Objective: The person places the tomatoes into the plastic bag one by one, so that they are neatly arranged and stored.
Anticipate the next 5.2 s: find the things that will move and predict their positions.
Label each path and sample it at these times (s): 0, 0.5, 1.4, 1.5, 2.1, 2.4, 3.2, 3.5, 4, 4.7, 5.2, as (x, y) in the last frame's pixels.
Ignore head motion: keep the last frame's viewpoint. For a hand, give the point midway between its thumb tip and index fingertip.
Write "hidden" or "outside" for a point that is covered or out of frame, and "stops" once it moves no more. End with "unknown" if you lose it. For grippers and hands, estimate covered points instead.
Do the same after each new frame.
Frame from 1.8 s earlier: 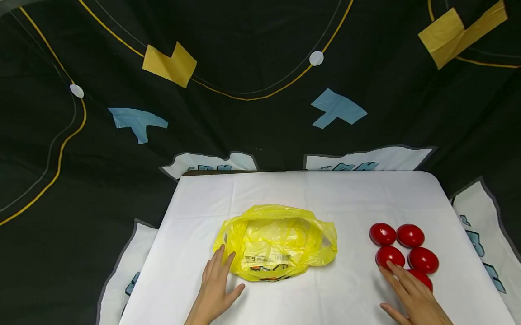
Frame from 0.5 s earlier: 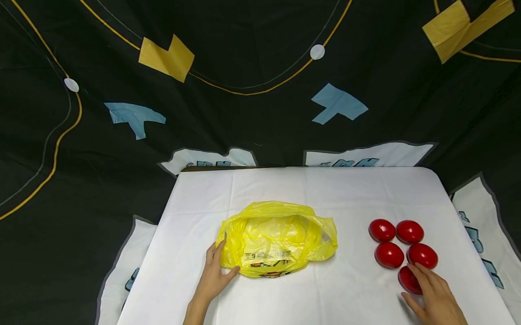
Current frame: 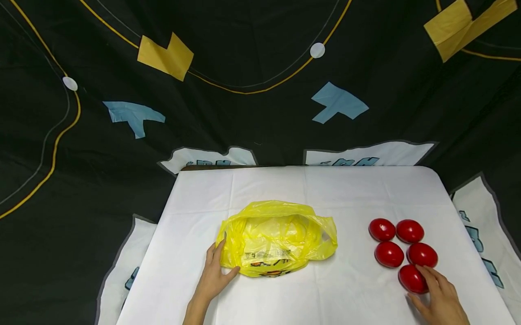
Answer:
red tomato: (414, 279) (414, 279) (412, 282) (411, 282) (405, 281) (401, 280) (385, 279) (375, 277) (359, 273) (319, 268) (299, 267)
right hand: (405, 281) (410, 281) (406, 284) (405, 284) (397, 282) (393, 282) (377, 280) (365, 276) (351, 272) (310, 266) (291, 265)

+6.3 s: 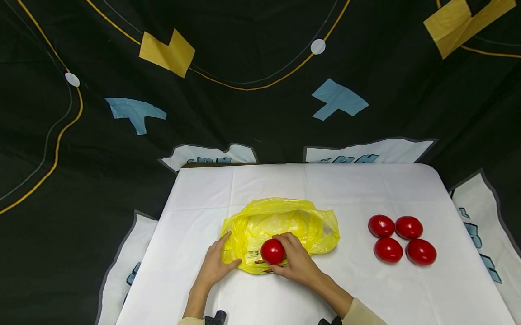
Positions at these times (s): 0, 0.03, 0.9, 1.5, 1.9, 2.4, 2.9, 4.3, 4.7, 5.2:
red tomato: (273, 252) (273, 252) (265, 248) (258, 252) stops
right hand: (265, 251) (265, 250) (257, 247) (251, 249) (252, 248) (269, 250) (298, 253) (376, 254) (386, 254) (388, 253)

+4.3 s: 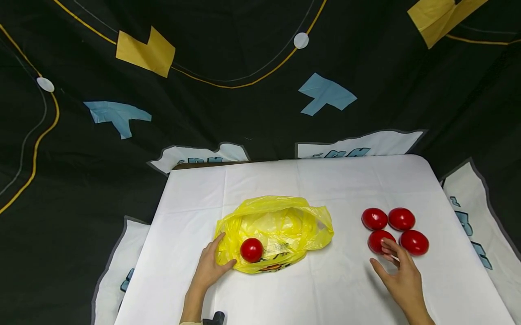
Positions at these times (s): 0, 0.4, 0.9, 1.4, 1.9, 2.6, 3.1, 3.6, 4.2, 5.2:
red tomato: (382, 243) (382, 243) (382, 243) (382, 243) (383, 243) (383, 245) (386, 249) (380, 248) (363, 248) (311, 248)
right hand: (370, 249) (379, 248) (382, 247) (379, 246) (376, 241) (375, 244) (379, 248) (372, 247) (354, 247) (302, 247)

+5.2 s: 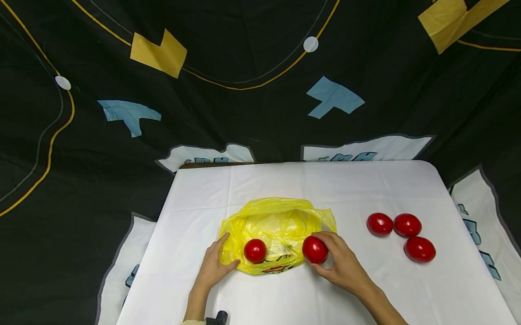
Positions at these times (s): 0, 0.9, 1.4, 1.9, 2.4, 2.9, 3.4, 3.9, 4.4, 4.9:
red tomato: (315, 250) (286, 246) (279, 250) stops
right hand: (305, 249) (277, 245) (268, 249) (266, 249) (266, 250) (266, 250) (267, 251) (267, 250) (272, 248) (305, 249)

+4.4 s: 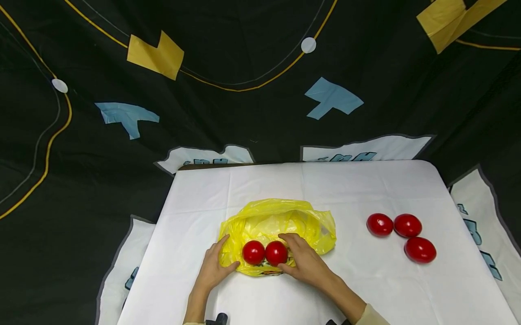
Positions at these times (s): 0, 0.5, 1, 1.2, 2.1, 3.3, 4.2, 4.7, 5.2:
red tomato: (420, 250) (420, 250) (420, 250) (420, 250) (420, 250) (419, 253) (418, 254) (397, 251) (371, 247)
right hand: (272, 250) (305, 251) (390, 246) (422, 249) (417, 248) (415, 253) (412, 254) (391, 251) (362, 245)

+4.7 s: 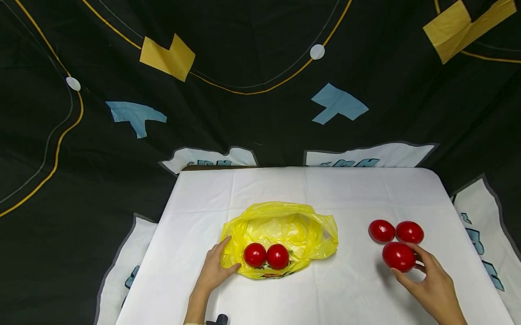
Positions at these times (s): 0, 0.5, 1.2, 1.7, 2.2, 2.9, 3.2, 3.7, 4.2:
red tomato: (399, 256) (373, 252) (329, 258) (318, 254) (311, 253) (304, 251) stops
right hand: (393, 257) (364, 250) (320, 257) (310, 254) (303, 252) (296, 250) stops

